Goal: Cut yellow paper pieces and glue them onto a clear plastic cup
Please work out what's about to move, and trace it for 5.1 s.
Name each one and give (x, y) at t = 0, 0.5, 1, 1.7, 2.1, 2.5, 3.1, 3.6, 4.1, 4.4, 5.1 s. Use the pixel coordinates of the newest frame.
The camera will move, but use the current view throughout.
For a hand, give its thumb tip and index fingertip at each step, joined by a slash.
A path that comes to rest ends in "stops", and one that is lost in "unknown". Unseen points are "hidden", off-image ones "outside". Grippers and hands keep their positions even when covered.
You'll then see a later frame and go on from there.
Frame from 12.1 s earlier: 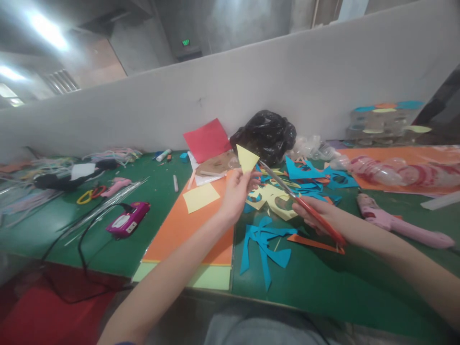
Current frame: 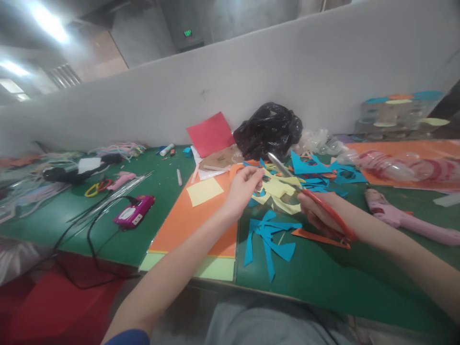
yellow paper cutout: hidden (270, 187) (275, 190) (285, 189) (287, 194) (287, 194) (280, 187) (279, 187) (280, 187) (279, 187) (282, 191)
red-handled scissors: (308, 194) (311, 195) (308, 198) hidden hidden hidden hidden (321, 197) stops
left hand: (266, 169)/(262, 179) (275, 191)/(273, 173) (269, 193)/(277, 185) (282, 190)/(279, 194) (286, 190)/(278, 196) (286, 189)/(276, 196) (279, 184)/(272, 192) (274, 181)/(268, 190) (275, 182)/(269, 191) (275, 183)/(269, 191) (280, 182)/(268, 194)
right hand: (291, 195)/(305, 216) (310, 193)/(326, 202) (305, 190)/(308, 193) (290, 196)/(290, 186) (284, 205)/(289, 187) (282, 207)/(287, 186) (288, 210)/(281, 209) (288, 223)/(272, 223) (289, 218)/(286, 227) (290, 208)/(280, 212) (278, 206)/(282, 187)

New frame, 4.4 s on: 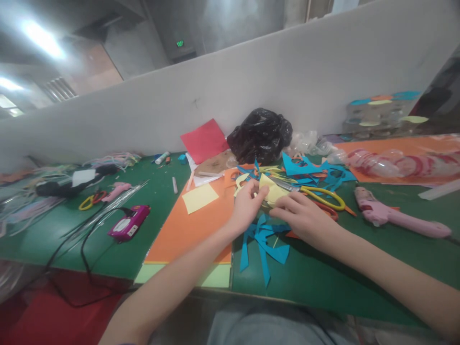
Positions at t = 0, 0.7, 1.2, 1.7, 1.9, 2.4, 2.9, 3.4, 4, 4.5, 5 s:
yellow paper cutout: (272, 191) (274, 194) (275, 196) (284, 191) (282, 193) (278, 193) (271, 193) (275, 202) stops
left hand: (267, 187)/(262, 195) (272, 186)/(261, 198) (269, 183)/(262, 198) (278, 189)/(275, 186) (278, 188)/(277, 185) (273, 183)/(278, 186) (270, 180)/(276, 182) (274, 194)/(272, 197) (275, 197)/(275, 199) (277, 199)/(274, 204) (277, 199)/(273, 204)
right hand: (283, 211)/(274, 216) (272, 210)/(274, 191) (281, 201)/(279, 196) (295, 185)/(293, 177) (294, 184)/(289, 181) (290, 183)/(283, 190) (283, 191)/(294, 209) (327, 153)/(323, 152) (329, 157)/(327, 153) (331, 158)/(327, 157) (326, 156)/(323, 146)

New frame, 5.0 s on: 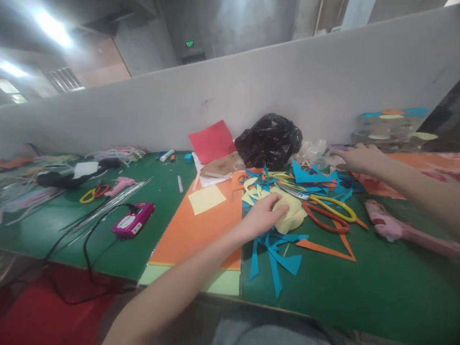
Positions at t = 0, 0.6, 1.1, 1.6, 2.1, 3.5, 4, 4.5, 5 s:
yellow paper cutout: (287, 212) (285, 210) (266, 190) (266, 191) (270, 199) (261, 195) stops
clear plastic cup: (336, 154) (328, 143) (291, 188) (278, 215) (280, 218) (292, 198) (293, 201) (296, 199) (303, 206)
large pink hot glue gun: (388, 224) (388, 224) (388, 224) (388, 224) (388, 224) (388, 224) (387, 223) (383, 221) (377, 219)
left hand: (288, 205)/(284, 210) (286, 204)/(285, 206) (258, 186)/(260, 179) (256, 189)/(254, 175) (253, 188)/(252, 172) (295, 209)/(288, 194) (294, 210)/(287, 193) (295, 209)/(292, 194) (302, 215)/(295, 203)
right hand: (334, 165)/(331, 155) (324, 149)/(323, 135) (298, 199)/(282, 182) (293, 226)/(263, 212) (291, 226)/(274, 219) unknown

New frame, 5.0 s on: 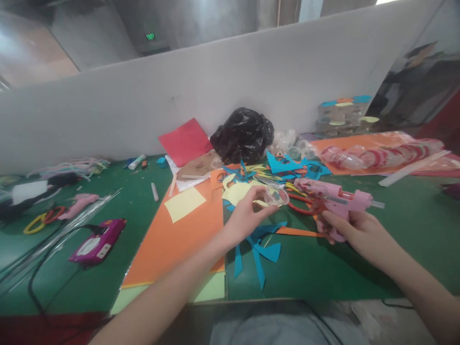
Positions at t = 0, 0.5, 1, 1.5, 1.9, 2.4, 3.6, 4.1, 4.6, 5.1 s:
clear plastic cup: (276, 197) (279, 198) (279, 199) (280, 199) (280, 199) (280, 199) (279, 199) (279, 198) (266, 188) (268, 189)
large pink hot glue gun: (338, 199) (331, 201) (330, 202) (330, 202) (330, 202) (330, 202) (329, 202) (329, 202) (336, 201) (333, 202)
left hand: (278, 206)/(272, 196) (280, 208)/(274, 196) (281, 208)/(275, 196) (280, 208)/(275, 195) (280, 209)/(275, 195) (280, 209)/(275, 196) (279, 209)/(275, 196) (279, 208)/(275, 195) (267, 195)/(260, 184) (268, 197)/(262, 185)
right hand: (317, 210)/(327, 233) (315, 214)/(316, 230) (315, 215)/(314, 227) (316, 214)/(317, 231) (315, 213)/(319, 233) (314, 214)/(317, 232) (312, 213)/(321, 237) (312, 212)/(317, 231) (319, 209)/(325, 232) (315, 211)/(326, 238)

